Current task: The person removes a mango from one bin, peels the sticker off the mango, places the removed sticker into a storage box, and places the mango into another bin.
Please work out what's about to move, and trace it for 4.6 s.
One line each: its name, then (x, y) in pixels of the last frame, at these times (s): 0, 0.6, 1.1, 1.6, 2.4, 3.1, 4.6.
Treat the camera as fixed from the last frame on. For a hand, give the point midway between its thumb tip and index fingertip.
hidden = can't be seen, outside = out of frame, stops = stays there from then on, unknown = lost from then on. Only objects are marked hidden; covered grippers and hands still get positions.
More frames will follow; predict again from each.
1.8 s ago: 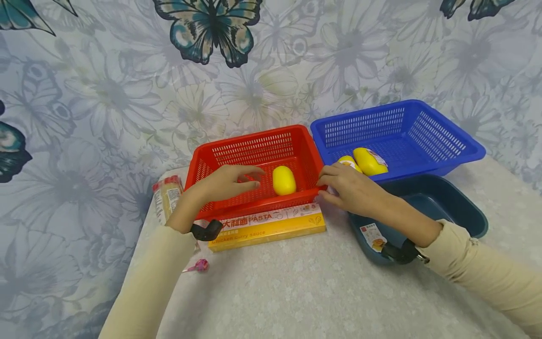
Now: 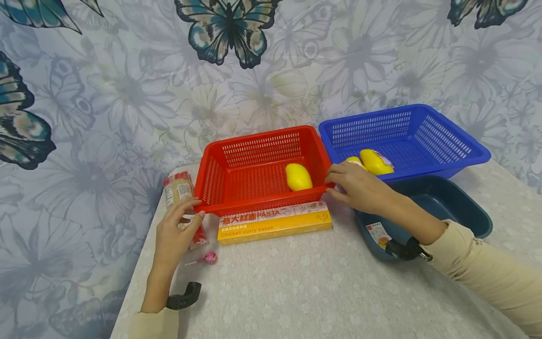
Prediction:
right hand: (319, 190) (329, 186) (348, 178) (370, 173) (401, 163) (432, 157) (466, 156)

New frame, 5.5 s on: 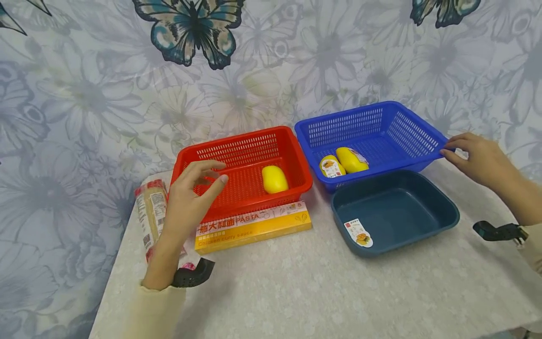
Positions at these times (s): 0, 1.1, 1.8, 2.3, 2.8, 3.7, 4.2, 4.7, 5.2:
yellow mango: (352, 161) (352, 161) (352, 161) (352, 161) (352, 161) (352, 161) (356, 161) (357, 159) (361, 153)
left hand: (219, 172) (296, 144) (332, 130) (338, 134) (349, 140) (348, 153) (349, 158) (350, 157) (350, 149)

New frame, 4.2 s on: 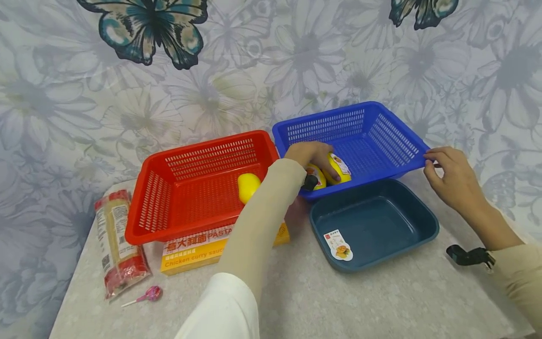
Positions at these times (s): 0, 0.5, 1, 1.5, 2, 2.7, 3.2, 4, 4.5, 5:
yellow mango: (336, 169) (337, 166) (341, 161) (338, 154) (328, 162) (312, 184) (299, 204) (277, 248) (270, 270) (267, 299)
white fruit sticker: (341, 164) (344, 165) (348, 158) (343, 149) (334, 157) (316, 180) (301, 202) (277, 246) (271, 270) (268, 296)
left hand: (329, 164) (330, 164) (330, 155) (324, 147) (314, 154) (296, 176) (282, 196) (261, 240) (255, 262) (252, 285)

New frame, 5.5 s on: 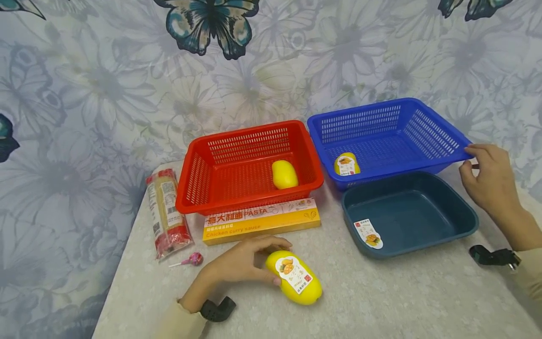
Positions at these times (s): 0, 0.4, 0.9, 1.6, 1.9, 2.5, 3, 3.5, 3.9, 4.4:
right hand: (461, 154) (461, 156) (461, 157) (426, 162) (373, 185) (326, 208) (311, 227) (296, 254) (291, 259) (281, 255)

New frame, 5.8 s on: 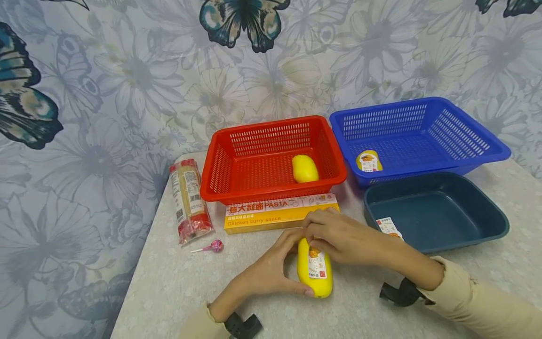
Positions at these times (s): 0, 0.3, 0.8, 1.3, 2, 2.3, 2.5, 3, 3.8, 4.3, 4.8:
yellow mango: (314, 266) (314, 266) (315, 266) (316, 266) (316, 265) (316, 265) (316, 266) (316, 267) (316, 267) (316, 266) (285, 211)
white fruit sticker: (317, 262) (322, 259) (356, 212) (403, 200) (425, 209) (406, 213) stops
left hand: (305, 259) (305, 260) (305, 260) (306, 259) (306, 260) (306, 260) (305, 259) (305, 261) (305, 261) (305, 258) (273, 208)
right hand: (303, 246) (313, 240) (360, 204) (405, 192) (422, 191) (413, 189) (402, 187) (366, 183) (335, 180) stops

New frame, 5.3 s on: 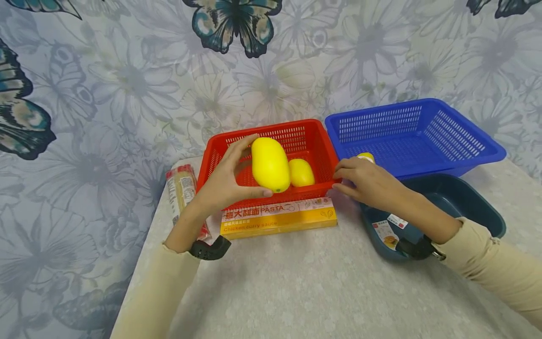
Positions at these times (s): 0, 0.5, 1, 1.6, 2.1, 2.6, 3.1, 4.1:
yellow mango: (270, 165) (268, 146) (274, 148) (276, 159) (278, 175) (281, 175) (286, 175) (271, 175)
left hand: (259, 163) (258, 144) (266, 145) (269, 156) (272, 172) (275, 170) (276, 170) (259, 158)

